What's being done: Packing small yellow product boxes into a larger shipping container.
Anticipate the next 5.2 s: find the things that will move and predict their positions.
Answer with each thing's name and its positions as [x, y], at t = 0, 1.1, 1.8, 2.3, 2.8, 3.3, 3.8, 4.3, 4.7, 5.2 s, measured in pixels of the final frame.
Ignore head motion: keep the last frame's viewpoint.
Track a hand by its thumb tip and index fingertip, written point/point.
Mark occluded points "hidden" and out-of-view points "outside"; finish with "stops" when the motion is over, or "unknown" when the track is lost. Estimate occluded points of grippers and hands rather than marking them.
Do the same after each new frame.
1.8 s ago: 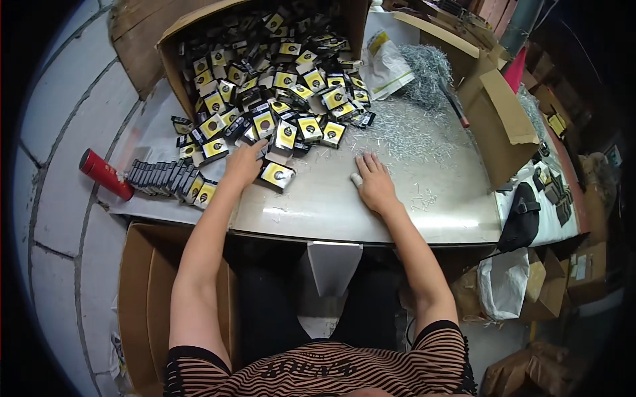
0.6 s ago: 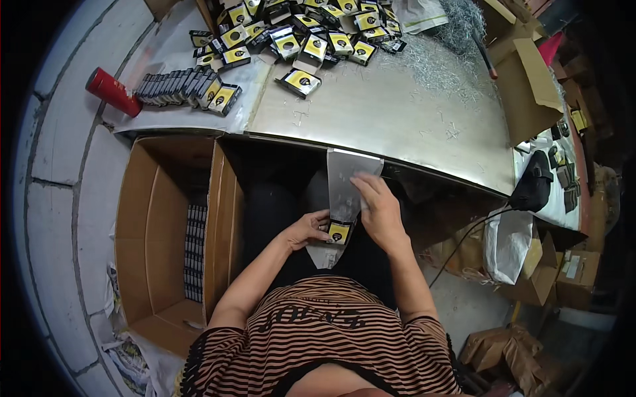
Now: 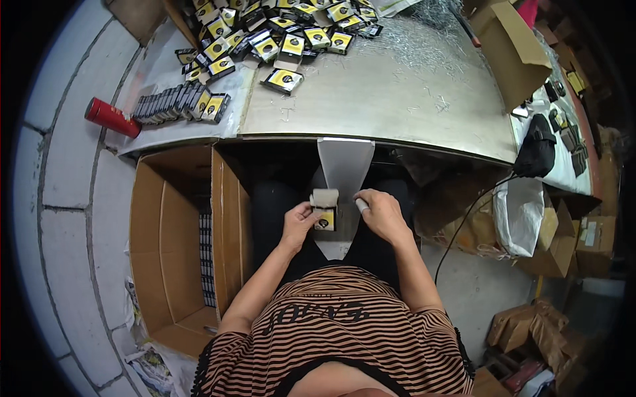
small yellow and black box: [324, 217] [387, 215] [323, 212] [312, 190] [237, 100] [213, 106] stops
small yellow and black box: [284, 80] [284, 80] [284, 80] [284, 80] [284, 80] [281, 89] [302, 183] [337, 217] [341, 230] [328, 213]
left hand: [321, 215]/[319, 201] [385, 208]/[374, 172] [330, 199]/[316, 164] [321, 174]/[314, 153] [240, 109]/[226, 85] [282, 82]/[273, 87] [301, 177]/[302, 163] [341, 216]/[344, 209] [342, 231]/[346, 221] [338, 222]/[322, 199]
right hand: [362, 204]/[356, 197] [392, 199]/[387, 189] [333, 190]/[326, 182] [327, 173]/[317, 165] [386, 64]/[385, 52] [406, 96]/[404, 84] [346, 91]/[349, 77] [342, 153]/[332, 126] [365, 192]/[356, 180] [343, 187]/[320, 167]

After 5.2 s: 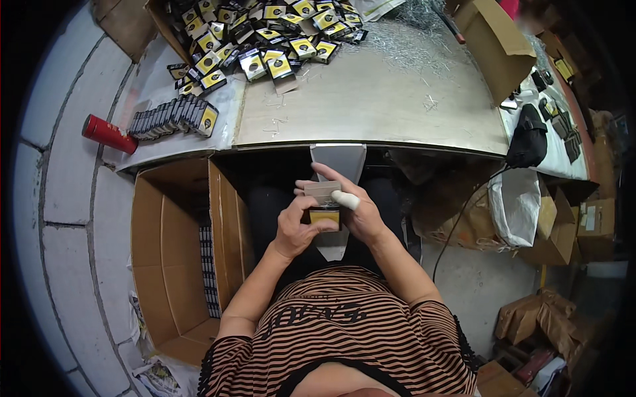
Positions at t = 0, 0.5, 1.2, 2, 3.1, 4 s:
small yellow and black box: [324, 216] [324, 218] [270, 164] [222, 115] stops
small yellow and black box: [252, 65] [252, 65] [252, 65] [302, 221] [333, 223] [329, 219]
left hand: [334, 225]/[317, 203] [329, 211]/[307, 180] [249, 87]/[245, 67] [306, 219]/[304, 208] [332, 224]/[332, 211] [333, 213]/[310, 175]
right hand: [337, 189]/[313, 171] [329, 193]/[325, 191] [392, 83]/[389, 70] [413, 94]/[420, 80] [354, 201]/[349, 192] [333, 196]/[329, 193]

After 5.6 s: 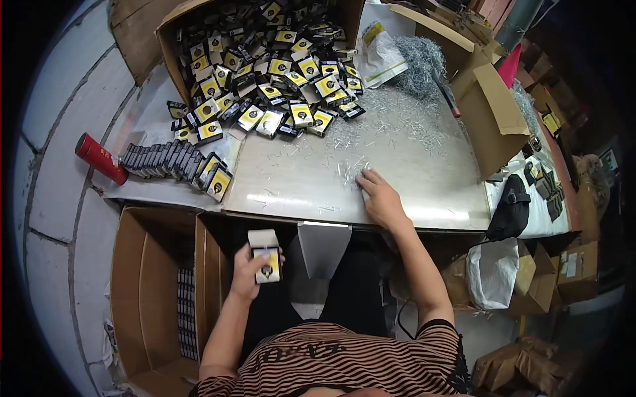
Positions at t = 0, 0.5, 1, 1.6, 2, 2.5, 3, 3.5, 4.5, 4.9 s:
small yellow and black box: [265, 263] [321, 290] [312, 280] [290, 297] [298, 304] [302, 291] [330, 275] [311, 276] [318, 260] [322, 273]
white woven sack: [492, 274] [492, 274] [492, 274] [492, 274] [460, 261] [460, 266] stops
black cable: [434, 296] [434, 296] [434, 296] [434, 296] [389, 277] [395, 311] [430, 335] stops
left hand: [267, 249]/[271, 237] [318, 291]/[323, 279] [316, 288]/[319, 273] [291, 289]/[296, 283] [302, 293]/[305, 292] [308, 285]/[311, 276] [330, 286]/[318, 253] [317, 278]/[304, 247] [319, 267]/[316, 239] [329, 289]/[326, 262]
right hand: [369, 190]/[363, 176] [333, 225]/[332, 205] [322, 287]/[316, 276] [439, 325]/[438, 323] [421, 287]/[420, 281] [365, 301]/[364, 302] [362, 256]/[342, 232] [332, 261]/[327, 255] [347, 245]/[341, 241] [339, 234]/[328, 220]

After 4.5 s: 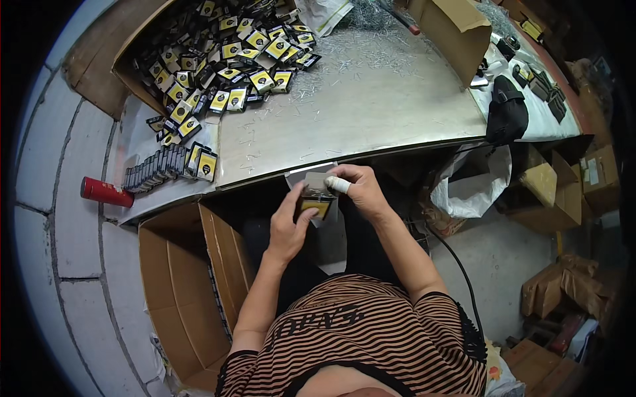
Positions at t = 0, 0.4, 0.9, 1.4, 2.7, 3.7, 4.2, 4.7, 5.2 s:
small yellow and black box: [315, 205] [322, 217] [317, 221] [313, 225] [309, 236] [216, 153] stops
small yellow and black box: hidden hidden hidden hidden hidden [266, 113] [331, 239] [332, 242] [326, 250]
left hand: [313, 209]/[300, 182] [329, 228]/[313, 200] [318, 228]/[301, 201] [315, 227]/[302, 203] [308, 223]/[293, 201] [273, 110]/[256, 97] [332, 237]/[333, 231] [326, 248]/[328, 222] [327, 246]/[330, 239]
right hand: [330, 179]/[325, 178] [319, 170]/[308, 161] [315, 190]/[312, 178] [320, 197]/[304, 197] [306, 214]/[299, 211] [317, 129]/[312, 110] [310, 159]/[307, 140] [350, 205]/[329, 194] [338, 225]/[331, 216]

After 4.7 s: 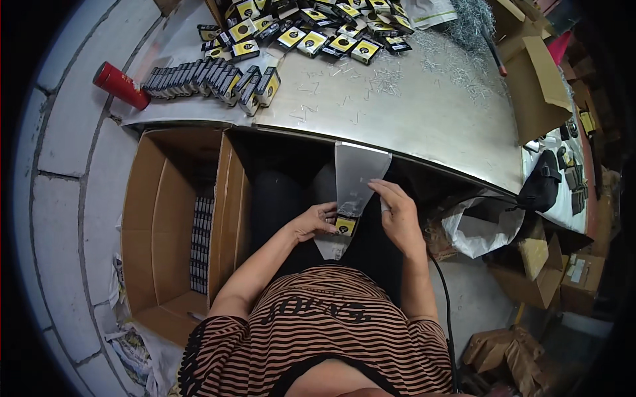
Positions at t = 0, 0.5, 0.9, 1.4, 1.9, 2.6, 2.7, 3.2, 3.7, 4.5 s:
small yellow and black box: [344, 226] [334, 232] [335, 208] [349, 200] [351, 206] [332, 220] [330, 220] [331, 228] [339, 219] [338, 221]
left hand: [337, 231]/[346, 205] [338, 229]/[342, 222] [333, 209]/[331, 167] [344, 208]/[340, 177] [347, 213]/[345, 178] [337, 215]/[334, 199] [337, 216]/[333, 197] [336, 225]/[329, 198] [344, 217]/[336, 194] [344, 219]/[337, 199]
right hand: [387, 202]/[373, 183] [362, 215]/[359, 203] [350, 198]/[347, 191] [385, 178]/[369, 163] [370, 186]/[358, 157] [349, 193]/[344, 182] [349, 194]/[345, 184] [346, 214]/[341, 205] [345, 191]/[347, 168] [348, 195]/[349, 173]

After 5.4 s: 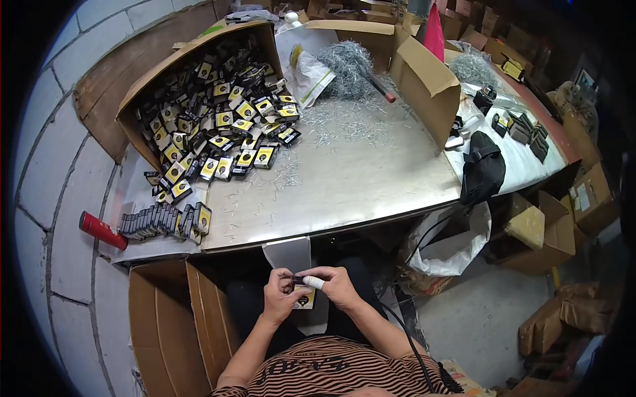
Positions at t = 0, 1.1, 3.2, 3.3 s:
small yellow and black box: [264, 156] [264, 156] [259, 231] [260, 250]
left hand: [308, 288]/[292, 276] [292, 284]/[283, 268] [266, 230]/[265, 224] [265, 247]/[265, 241]
right hand: [307, 279]/[302, 274] [295, 284]/[283, 274] [298, 202]/[304, 180] [298, 205]/[302, 183]

